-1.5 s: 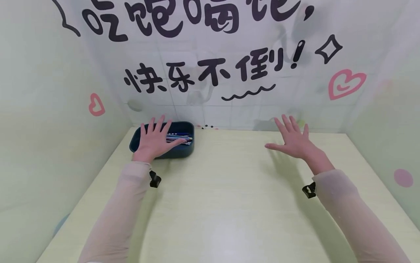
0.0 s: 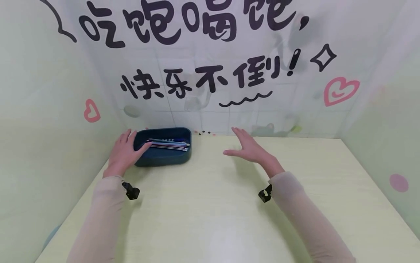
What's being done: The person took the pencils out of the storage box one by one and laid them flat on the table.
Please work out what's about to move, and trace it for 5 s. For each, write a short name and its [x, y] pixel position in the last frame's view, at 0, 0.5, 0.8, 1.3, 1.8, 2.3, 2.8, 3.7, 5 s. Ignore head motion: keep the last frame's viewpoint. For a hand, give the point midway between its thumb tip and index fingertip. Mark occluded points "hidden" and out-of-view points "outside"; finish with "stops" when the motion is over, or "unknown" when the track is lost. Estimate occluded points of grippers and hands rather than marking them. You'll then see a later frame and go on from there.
dark blue storage box: [160, 147] [160, 147] [160, 147] [160, 147] [161, 146] [164, 146] [168, 148] [185, 152] [211, 161]
left hand: [138, 137] [131, 137] [129, 138] [126, 142] [124, 148] [128, 149] [134, 150] [150, 150] [176, 154]
right hand: [223, 139] [210, 141] unknown

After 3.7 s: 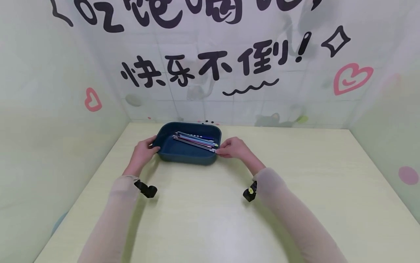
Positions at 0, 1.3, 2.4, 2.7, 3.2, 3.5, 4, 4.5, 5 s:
dark blue storage box: [187, 143] [215, 152] [233, 163] [236, 167] stops
left hand: [152, 140] [178, 145] [196, 158] [198, 164] [204, 160] [208, 162] unknown
right hand: [212, 151] [241, 150] [259, 161] [262, 164] [263, 164] unknown

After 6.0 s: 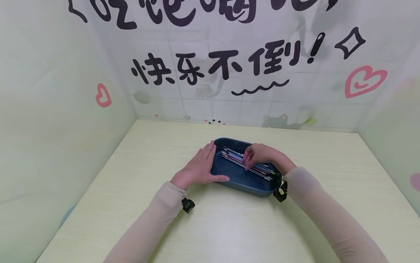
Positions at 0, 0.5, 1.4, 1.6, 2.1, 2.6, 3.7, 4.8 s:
black pencil: hidden hidden [245, 171] [245, 171] [245, 172] [245, 170] [245, 171] [271, 144]
right hand: [238, 164] [238, 162] [238, 170] [238, 173] [238, 176] [239, 174] [239, 175] [269, 152]

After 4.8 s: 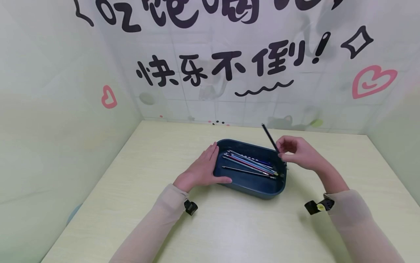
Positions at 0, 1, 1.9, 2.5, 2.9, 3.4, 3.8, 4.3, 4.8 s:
black pencil: [274, 145] [321, 160] [313, 169] stops
right hand: [272, 154] [312, 163] [310, 169] [302, 165] [294, 161] [281, 161] [267, 165] [252, 169] [246, 170]

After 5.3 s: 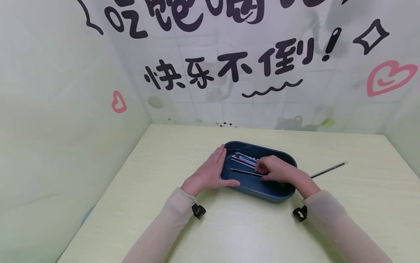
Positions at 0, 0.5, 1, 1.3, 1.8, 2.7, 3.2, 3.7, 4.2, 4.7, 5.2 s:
black pencil: [257, 175] [256, 175] [258, 173] [262, 171] [274, 170] [313, 166] [329, 167] [334, 171] [334, 176] [331, 177] [330, 178]
right hand: [252, 175] [251, 177] [252, 175] [255, 173] [264, 172] [304, 168] [320, 169] [326, 173] [326, 177] stops

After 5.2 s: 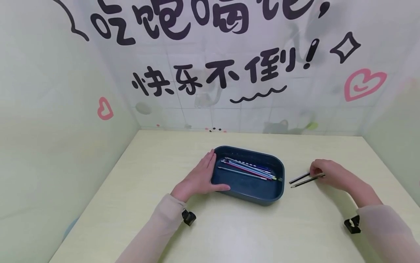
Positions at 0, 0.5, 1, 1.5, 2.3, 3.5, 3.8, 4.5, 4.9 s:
right hand: [308, 178] [297, 171] [284, 168] [267, 167] [241, 172] [236, 177] [236, 179] [235, 178] [239, 175]

